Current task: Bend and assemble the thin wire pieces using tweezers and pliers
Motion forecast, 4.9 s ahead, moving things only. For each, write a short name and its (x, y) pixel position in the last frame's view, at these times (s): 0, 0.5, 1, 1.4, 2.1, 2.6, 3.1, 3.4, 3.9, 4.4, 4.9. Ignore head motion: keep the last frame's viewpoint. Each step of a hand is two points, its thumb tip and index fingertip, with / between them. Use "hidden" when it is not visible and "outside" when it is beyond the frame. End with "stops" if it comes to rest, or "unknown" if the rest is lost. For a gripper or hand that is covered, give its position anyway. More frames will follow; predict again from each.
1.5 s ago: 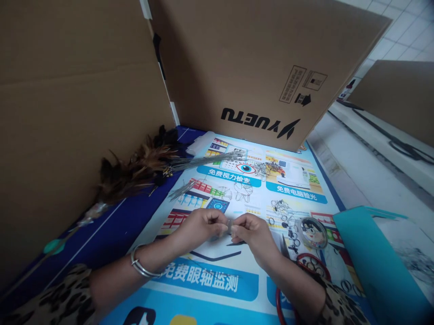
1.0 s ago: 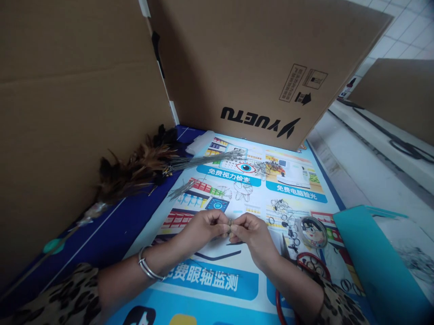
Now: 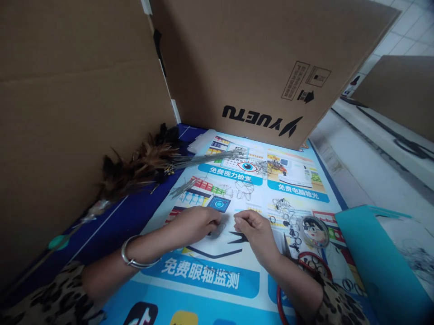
thin looped wire piece: (224, 221) (221, 232) (220, 233) (221, 233) (226, 227) (228, 230) (229, 227) (229, 225) (230, 230) (228, 224) (226, 225)
left hand: (216, 223)/(218, 227) (200, 258)/(208, 264) (208, 256)/(213, 260) (217, 238)/(216, 243) (217, 231)/(215, 236) (218, 234)/(219, 236) (219, 229)/(221, 232) (224, 223)/(225, 227) (233, 226)/(227, 229) (228, 225)/(224, 228) (213, 234)/(213, 237)
right hand: (239, 219)/(236, 219) (238, 220)/(236, 221) (237, 222)/(233, 224) (225, 239)/(220, 238) (236, 232)/(232, 234) (235, 236)/(232, 233) (238, 231)/(231, 230) (234, 225)/(233, 226) (233, 226)/(234, 228) (234, 225)/(233, 227) (237, 222)/(236, 224)

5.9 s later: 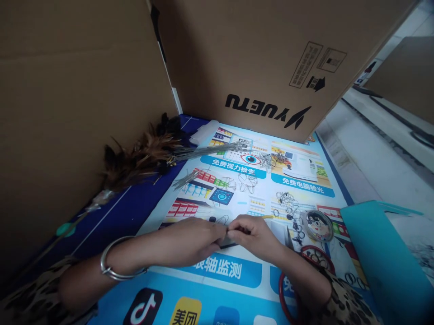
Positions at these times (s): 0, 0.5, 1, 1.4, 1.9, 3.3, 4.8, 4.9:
thin looped wire piece: (226, 230) (225, 224) (230, 224) (231, 221) (225, 226) (231, 222) (220, 224) (220, 224)
left hand: (218, 243)/(219, 246) (214, 231)/(212, 237) (217, 228)/(219, 231) (216, 221)/(218, 225) (214, 234)/(211, 241) (228, 218)/(228, 224) (208, 240)/(203, 239) (206, 246)/(204, 243)
right hand: (230, 233)/(228, 236) (231, 233)/(228, 234) (238, 232)/(235, 235) (240, 222)/(235, 226) (234, 238)/(232, 244) (235, 220)/(235, 221) (239, 218)/(236, 218) (239, 218)/(237, 218)

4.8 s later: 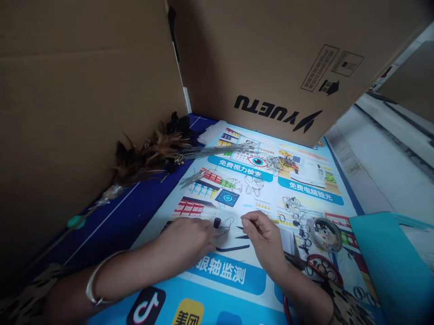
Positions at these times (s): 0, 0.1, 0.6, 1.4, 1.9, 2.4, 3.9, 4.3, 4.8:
left hand: (214, 241)/(208, 240) (211, 248)/(209, 244) (196, 255)/(208, 256) (196, 264)/(209, 264) (200, 265)/(209, 268) (203, 262)/(210, 265) (211, 245)/(214, 245) (207, 251)/(213, 249) (219, 232)/(222, 238)
right hand: (246, 222)/(243, 222) (247, 221)/(244, 222) (245, 224)/(234, 220) (242, 230)/(231, 220) (242, 229)/(231, 218) (243, 228)/(232, 217) (234, 246)/(227, 236) (230, 253)/(223, 241) (233, 239)/(229, 239)

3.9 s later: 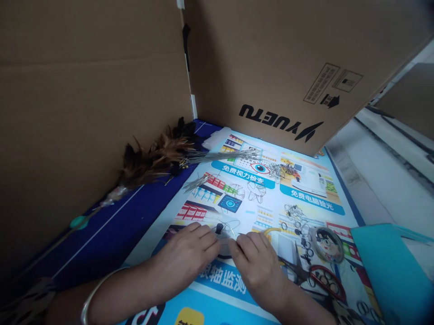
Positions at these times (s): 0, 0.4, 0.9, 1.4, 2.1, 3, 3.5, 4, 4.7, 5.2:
thin looped wire piece: (227, 234) (226, 236) (230, 237) (231, 243) (230, 231) (224, 245) (225, 243) (225, 245) (225, 243) (226, 247)
left hand: (214, 252)/(217, 252) (209, 258)/(215, 256) (223, 239)/(225, 245) (232, 240)/(228, 245) (223, 241)/(222, 245) (201, 274)/(214, 276) (206, 262)/(222, 261) unknown
right hand: (238, 253)/(230, 243) (233, 261)/(226, 248) (236, 246)/(233, 246) (235, 242)/(236, 243) (248, 232)/(245, 234) (234, 255)/(227, 253) (230, 268)/(224, 260) (232, 268)/(226, 261) (233, 261)/(229, 256) (231, 265)/(228, 265)

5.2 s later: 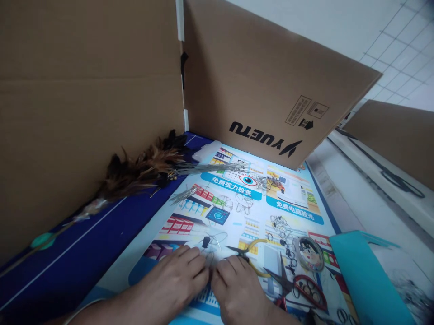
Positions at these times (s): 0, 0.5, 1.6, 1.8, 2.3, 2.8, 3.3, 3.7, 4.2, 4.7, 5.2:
thin looped wire piece: (212, 261) (212, 261) (215, 253) (216, 252) (216, 252) (213, 249) (210, 254) (214, 248) (209, 250) stops
left hand: (199, 278)/(203, 281) (198, 272)/(201, 279) (208, 257)/(208, 264) (214, 256)/(211, 262) (217, 254)/(212, 262) (206, 249)/(206, 250) (205, 246)/(208, 245) (205, 247)/(208, 246) (203, 251)/(208, 250) (206, 251)/(211, 243) (204, 253)/(208, 249)
right hand: (216, 279)/(214, 280) (216, 275)/(216, 279) (218, 264)/(219, 266) (216, 261)/(221, 261) (215, 259)/(219, 261) (218, 263)/(217, 256) (221, 269)/(215, 270) (227, 260)/(222, 251) (213, 269)/(211, 247) (211, 269)/(208, 248) (215, 266)/(207, 249)

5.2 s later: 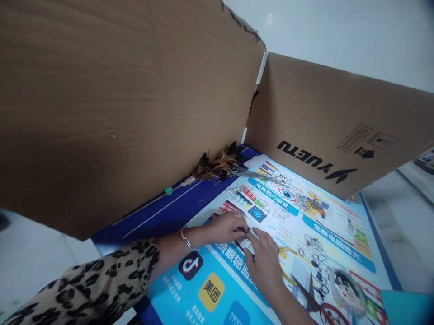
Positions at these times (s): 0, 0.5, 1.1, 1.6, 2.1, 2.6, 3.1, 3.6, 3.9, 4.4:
thin looped wire piece: (248, 234) (247, 236) (244, 236) (245, 244) stops
thin straight wire: hidden hidden hidden hidden hidden (255, 200) (254, 205) (258, 203) (269, 195) (283, 194)
small bent wire piece: hidden hidden hidden hidden hidden hidden (285, 214) (287, 211) (294, 208) (298, 201)
left hand: (245, 235)/(248, 234) (242, 236)/(247, 236) (243, 226)/(246, 228) (239, 224)/(240, 227) (239, 225)/(242, 225) (257, 203)/(255, 203) (254, 205)/(251, 207) (257, 202)/(255, 205) (266, 194)/(264, 199) (281, 197)/(280, 199)
right hand: (250, 249)/(246, 234) (250, 252)/(246, 237) (252, 251)/(249, 239) (241, 252)/(242, 238) (248, 251)/(246, 244) (249, 255)/(246, 249) (290, 216)/(294, 213) (287, 209)/(287, 211) (300, 209)/(294, 207) (299, 204)/(296, 201)

